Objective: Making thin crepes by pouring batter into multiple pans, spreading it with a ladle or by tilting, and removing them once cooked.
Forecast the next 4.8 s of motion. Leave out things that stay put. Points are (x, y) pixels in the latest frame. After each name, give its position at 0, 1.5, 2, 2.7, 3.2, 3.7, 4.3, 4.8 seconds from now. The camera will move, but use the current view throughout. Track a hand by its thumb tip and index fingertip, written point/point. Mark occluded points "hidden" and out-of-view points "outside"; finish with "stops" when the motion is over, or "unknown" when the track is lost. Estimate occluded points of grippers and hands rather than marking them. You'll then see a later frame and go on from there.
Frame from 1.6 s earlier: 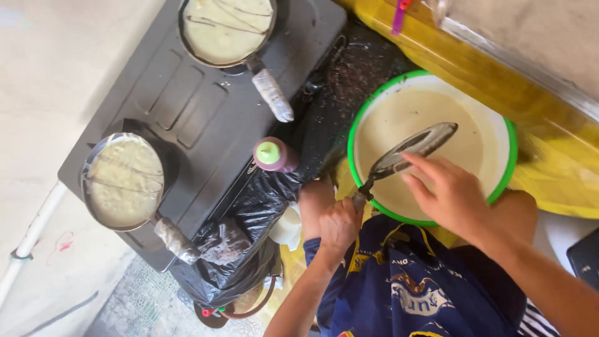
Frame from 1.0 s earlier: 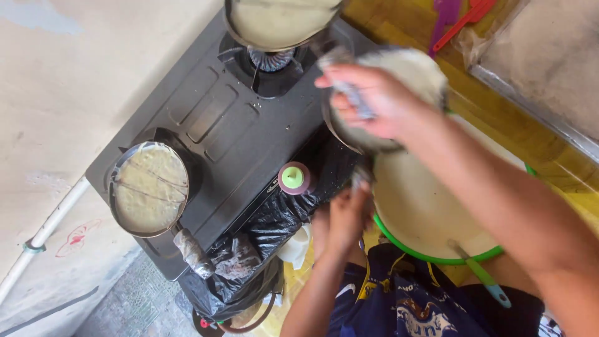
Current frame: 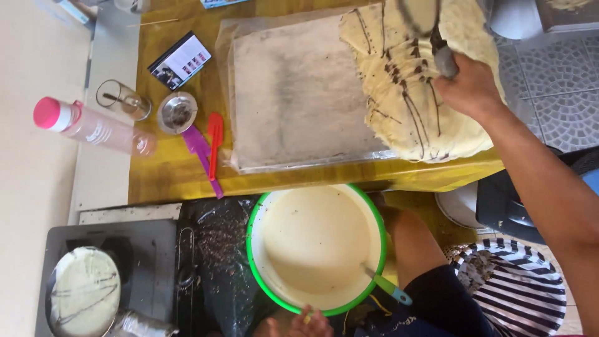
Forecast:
small frying pan with wrapped handle: (419, 14) hidden hidden (266, 271) outside outside (308, 325) (285, 328)
chocolate squeeze bottle with green cap: outside outside outside outside outside outside (328, 304) (352, 328)
thin crepe with chocolate stripes: (420, 13) (383, 29) (382, 27) hidden hidden hidden hidden hidden
right hand: (436, 82)/(443, 61) (378, 65)/(374, 51) (380, 70)/(379, 58) (458, 269)/(452, 269) (297, 333)/(281, 302) outside/(189, 335) (353, 327)/(342, 283) outside/(350, 291)

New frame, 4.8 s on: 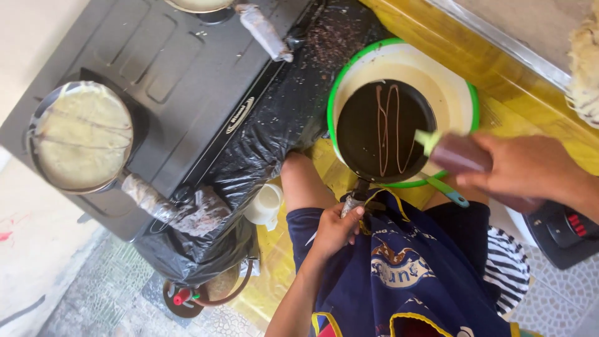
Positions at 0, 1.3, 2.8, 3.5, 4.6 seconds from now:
small frying pan with wrapped handle: (387, 131) (371, 120) (402, 63) (449, 123) (424, 103)
chocolate squeeze bottle with green cap: (468, 159) (264, 106) stops
metal ladle with green handle: (443, 188) (453, 141) (481, 120) (494, 118) (520, 115)
left hand: (361, 207)/(355, 219) (342, 186)/(325, 193) (385, 159)/(384, 172) (399, 185)/(384, 197) (389, 180)/(376, 189)
right hand: (458, 176)/(469, 141) (488, 158)/(483, 163) (561, 171)/(546, 151) (529, 173)/(535, 147) (561, 165)/(575, 144)

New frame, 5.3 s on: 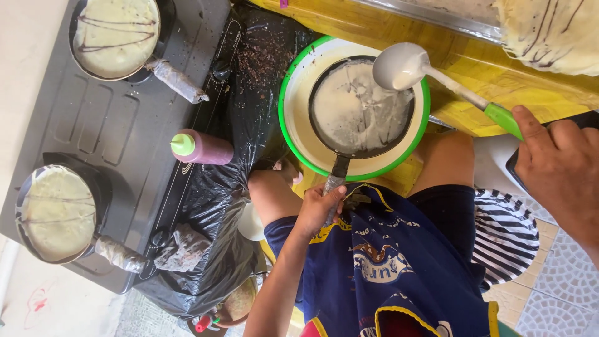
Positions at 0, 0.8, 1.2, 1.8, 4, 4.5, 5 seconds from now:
small frying pan with wrapped handle: (361, 107) (352, 105) (348, 100) (296, 82) (67, 212) stops
small frying pan with wrapped handle: (57, 214) (57, 214) (57, 214) (49, 222) outside (147, 188) (204, 198)
chocolate squeeze bottle with green cap: (202, 148) (202, 148) (202, 148) (202, 148) (202, 148) (226, 145) (255, 141)
metal ladle with green handle: (454, 88) (403, 152) (400, 158) (417, 163) stops
thin crepe with chocolate stripes: (59, 213) (59, 213) (59, 213) (50, 221) hidden hidden hidden
left hand: (344, 188)/(338, 198) (301, 178)/(287, 197) (313, 183)/(298, 189) (333, 178)/(325, 181) (345, 156)/(349, 155) (267, 240)/(256, 230) (266, 266)/(269, 279)
right hand: (537, 131)/(515, 106) (435, 166)/(419, 162) (420, 164)/(413, 150) (103, 260)/(125, 256) outside (259, 198)/(252, 168) (262, 161)/(273, 110)

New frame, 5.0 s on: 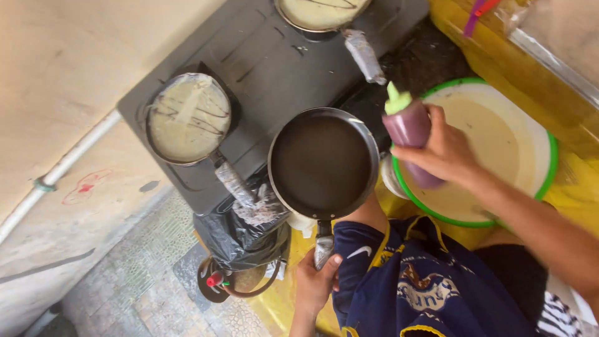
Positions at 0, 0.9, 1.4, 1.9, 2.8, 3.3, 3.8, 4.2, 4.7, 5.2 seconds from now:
small frying pan with wrapped handle: (324, 164) (463, 170) (220, 155) (433, 158) (477, 151) (462, 142) (505, 107) (523, 169) (545, 164) (556, 166)
chocolate squeeze bottle with green cap: (412, 136) (546, 201) (324, 126) (329, 129) stops
metal ladle with green handle: (512, 230) (512, 230) (512, 230) (500, 221) (530, 191) (548, 153) (564, 180) (563, 173) outside outside
left hand: (341, 254)/(333, 267) (412, 241)/(396, 250) (299, 257)/(305, 263) (392, 234)/(379, 247) (419, 187)/(402, 201) (405, 194)/(400, 206) (453, 202)/(445, 208) (461, 196)/(444, 206) (458, 225)/(442, 228) (462, 228)/(450, 228)
right hand: (390, 157)/(419, 117) (530, 221)/(542, 184) (318, 149)/(330, 112) (519, 212)/(527, 239) (597, 238)/(596, 214) outside outside outside outside outside

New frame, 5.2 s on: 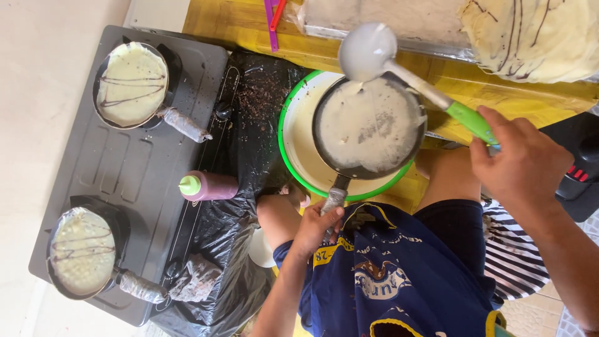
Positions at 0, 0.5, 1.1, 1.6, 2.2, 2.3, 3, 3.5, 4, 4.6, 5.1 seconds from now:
small frying pan with wrapped handle: (132, 85) (132, 85) (132, 85) (132, 85) (121, 11) outside outside outside outside (125, 257) (256, 179)
small frying pan with wrapped handle: (368, 126) (318, 122) (344, 136) (318, 150) (158, 78) (131, 76) (130, 87) stops
chocolate squeeze bottle with green cap: (209, 186) (209, 186) (209, 186) (209, 186) (209, 186) (209, 186) (209, 186) (209, 186) (209, 186) (209, 183) (302, 171)
metal ladle with green handle: (423, 88) (405, 146) (386, 173) (395, 176) (406, 180) stops
thin crepe with chocolate stripes: (132, 85) (132, 85) (132, 85) (132, 85) (121, 11) outside outside hidden hidden hidden hidden
left hand: (343, 209)/(340, 212) (298, 199)/(276, 213) (310, 201)/(295, 207) (331, 205)/(331, 217) (207, 125)/(221, 134) (187, 115)/(203, 123) (268, 160)/(314, 158) (316, 193)/(339, 198) (352, 161)/(353, 157) (225, 293)/(233, 295) (284, 250)/(285, 264)
right hand: (482, 135)/(482, 108) (435, 167)/(434, 159) (403, 187)/(396, 172) (296, 141)/(289, 123) (198, 68)/(191, 79) (263, 58)/(251, 70) (537, 83)/(524, 77) outside (467, 20)/(473, 17) (220, 207)/(215, 157) (294, 196)/(300, 149)

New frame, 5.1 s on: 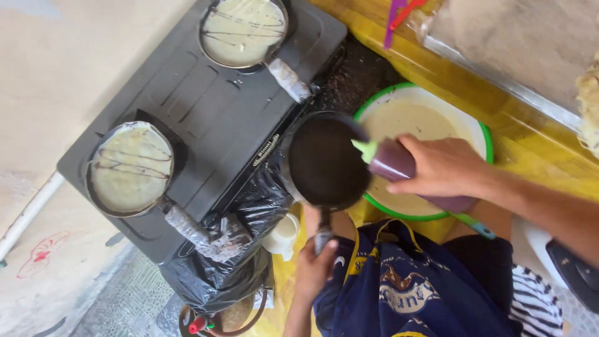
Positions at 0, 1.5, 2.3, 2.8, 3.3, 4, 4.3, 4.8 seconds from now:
small frying pan with wrapped handle: (328, 161) (141, 195) (391, 152) (413, 148) (397, 142) (450, 152) (460, 164) (475, 158)
chocolate squeeze bottle with green cap: (407, 168) (282, 141) stops
metal ladle with green handle: (471, 223) (471, 223) (495, 170) (485, 171) (489, 139) (492, 159) (492, 165) (535, 158)
left hand: (334, 240)/(330, 254) (274, 290)/(261, 274) (356, 211)/(337, 223) (374, 189)/(364, 208) (363, 198)/(366, 217) (403, 189)/(396, 209) (413, 205)/(395, 227) (414, 219)/(399, 229)
right hand: (386, 190)/(400, 147) (283, 170)/(295, 126) (528, 187)/(525, 190) (528, 206)/(526, 183) (529, 178)/(526, 157) (531, 204)/(529, 180) (518, 204)/(524, 181) (561, 207)/(573, 187)

